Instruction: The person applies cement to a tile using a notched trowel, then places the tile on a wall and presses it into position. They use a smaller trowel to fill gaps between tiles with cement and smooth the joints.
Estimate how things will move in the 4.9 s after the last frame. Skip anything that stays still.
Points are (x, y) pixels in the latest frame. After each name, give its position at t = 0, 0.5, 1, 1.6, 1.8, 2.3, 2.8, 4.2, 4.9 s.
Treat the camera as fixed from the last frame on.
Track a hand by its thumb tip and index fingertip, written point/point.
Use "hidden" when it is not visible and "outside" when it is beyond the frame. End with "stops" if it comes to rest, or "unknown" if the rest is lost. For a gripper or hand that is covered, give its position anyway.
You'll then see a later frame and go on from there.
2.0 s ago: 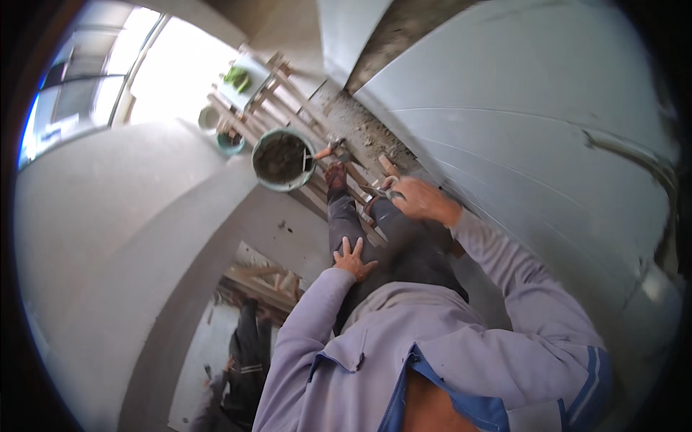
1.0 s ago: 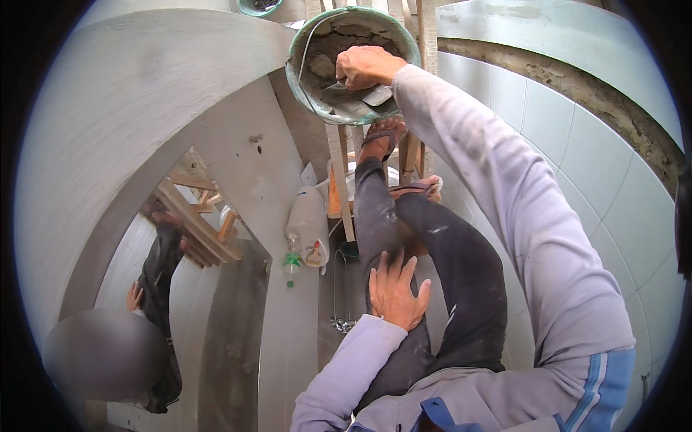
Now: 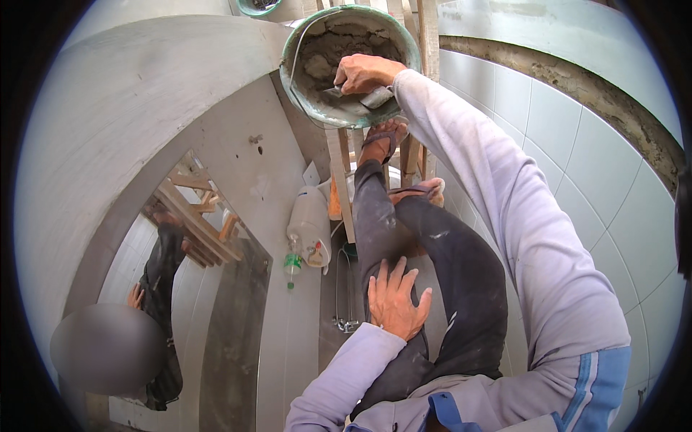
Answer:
putty knife with green and black handle: (339, 90) (408, 76) hidden hidden hidden hidden hidden hidden hidden
right hand: (349, 86)/(345, 90) (434, 85)/(408, 70) unknown

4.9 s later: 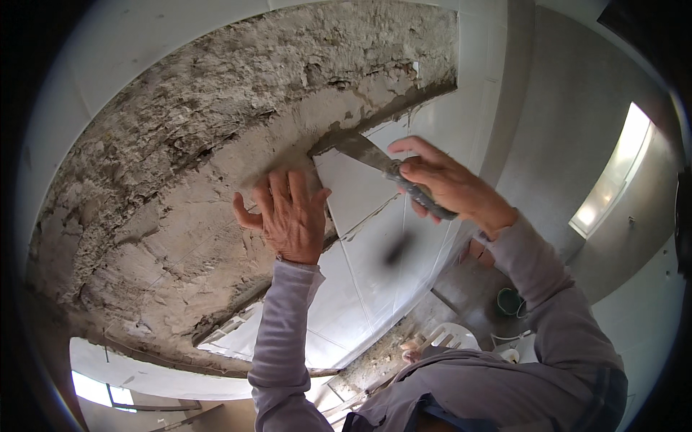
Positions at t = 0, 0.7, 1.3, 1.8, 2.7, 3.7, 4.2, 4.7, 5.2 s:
putty knife with green and black handle: (394, 170) (386, 145) (378, 152) (366, 156) (402, 137) (428, 123) (482, 131) (374, 189) (386, 182)
left hand: (331, 189)/(296, 175) (327, 191)/(302, 171) (329, 193)/(306, 168) (328, 192)/(305, 170) (331, 190)/(305, 168) (327, 191)/(286, 191) (287, 184)/(267, 184) (257, 183)/(233, 175) (216, 258)/(184, 258)
right hand: (401, 170)/(389, 163) (399, 159)/(396, 153) (391, 161)/(386, 151) (377, 164)/(382, 161) (399, 135)/(401, 149) (432, 123)/(439, 138) (491, 132)/(479, 134) (385, 194)/(387, 185) (397, 196)/(392, 171)

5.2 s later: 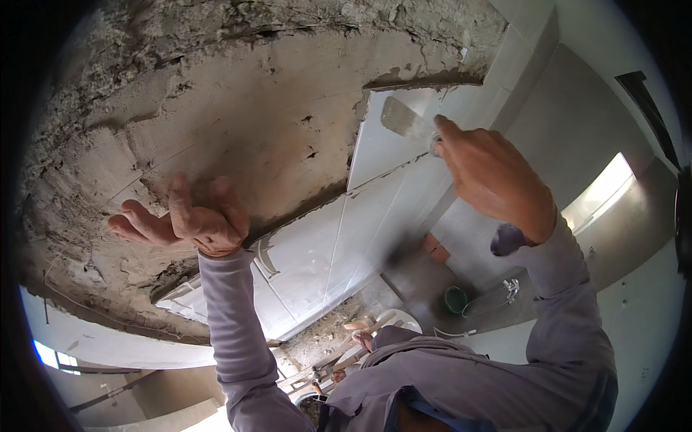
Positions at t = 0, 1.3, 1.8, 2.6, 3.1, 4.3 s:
putty knife with green and black handle: (431, 139) (418, 164) (415, 139) (403, 123) (411, 143) (307, 391)
left hand: (217, 179)/(175, 169) (226, 175)/(202, 162) (235, 193)/(215, 172) (233, 165)/(205, 153) (223, 172)/(203, 149) (401, 366)/(384, 374)
right hand: (440, 156)/(440, 131) (435, 176)/(414, 159) (436, 147)/(420, 151) (426, 139)/(392, 130) (449, 174)/(408, 145) (320, 390)/(320, 389)

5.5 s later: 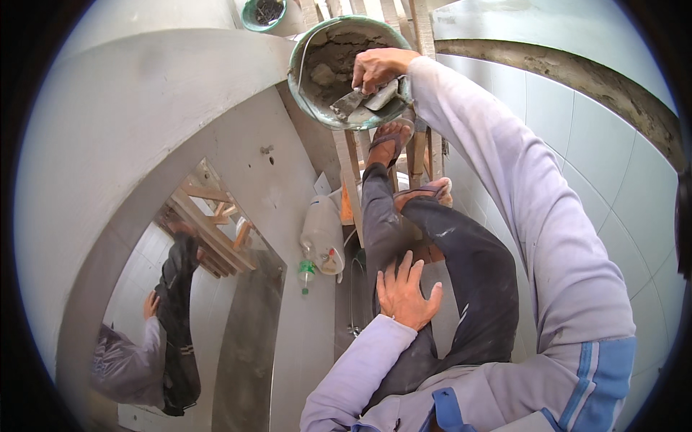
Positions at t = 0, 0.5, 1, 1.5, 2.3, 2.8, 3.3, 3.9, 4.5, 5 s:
putty knife with green and black handle: (362, 94) (619, 352) hidden hidden hidden hidden hidden hidden hidden hidden
left hand: (436, 286)/(421, 262) (399, 243)/(387, 218) (389, 135)/(377, 120) unknown
right hand: (370, 91)/(366, 91) (603, 376)/(622, 340) unknown

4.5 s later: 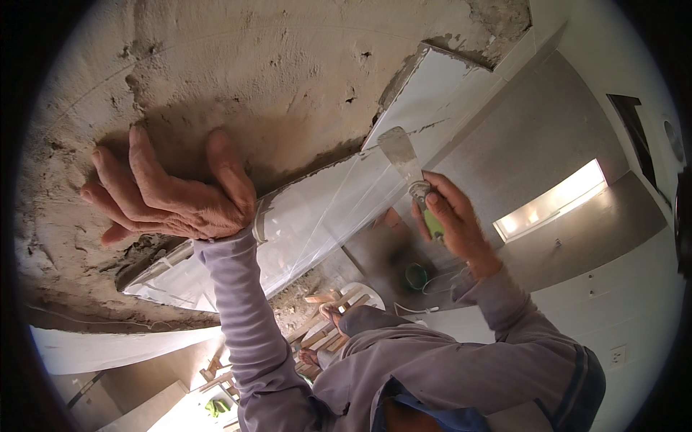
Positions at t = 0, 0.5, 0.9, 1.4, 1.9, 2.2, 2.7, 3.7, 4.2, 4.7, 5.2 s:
putty knife with green and black handle: (417, 188) (437, 162) (388, 169) (311, 331) (298, 392) (300, 391) (304, 390) (412, 191) (419, 134) (417, 150) (432, 146)
left hand: (222, 126)/(133, 125) (226, 124)/(130, 121) (259, 245)/(185, 222) (375, 354)/(356, 363) (360, 345)/(352, 354) (358, 346)/(352, 354) (359, 347)/(353, 355) (239, 278)/(220, 261) (222, 116)/(164, 112) (223, 112)/(163, 101) (244, 114)/(180, 93)
right hand: (431, 193)/(413, 178) (454, 170)/(431, 142) (395, 182)/(382, 154) (319, 331)/(295, 325) (296, 389)/(296, 385) (300, 391)/(299, 388) (302, 387)/(302, 390) (427, 205)/(418, 196) (430, 141)/(432, 148) (432, 162)/(423, 148) (446, 155)/(438, 141)

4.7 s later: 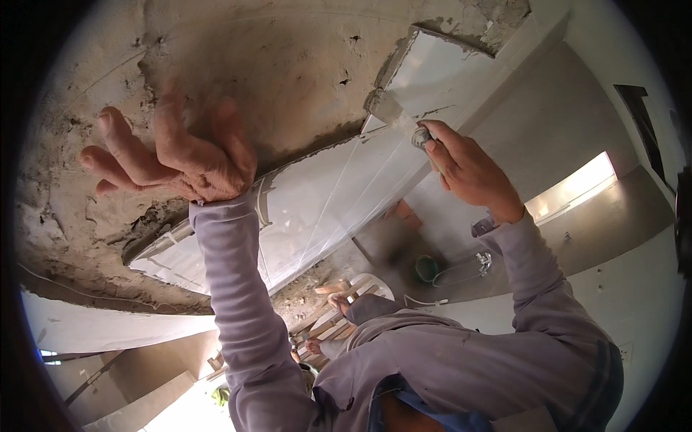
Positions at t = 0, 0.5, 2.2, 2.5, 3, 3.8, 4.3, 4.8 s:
putty knife with green and black handle: (416, 133) (431, 129) (411, 168) (402, 158) (420, 153) (416, 150) (398, 141) (406, 143)
left hand: (225, 94)/(172, 84) (244, 95)/(187, 78) (235, 98)/(187, 81) (233, 100)/(192, 82) (224, 103)/(191, 86) (226, 99)/(205, 77) (232, 101)/(205, 76) (241, 103)/(205, 76)
right hand: (431, 144)/(422, 131) (445, 137)/(438, 124) (416, 185)/(412, 152) (413, 173)/(404, 137) (435, 161)/(420, 132) (433, 172)/(415, 153) (417, 169)/(394, 146) (426, 177)/(406, 146)

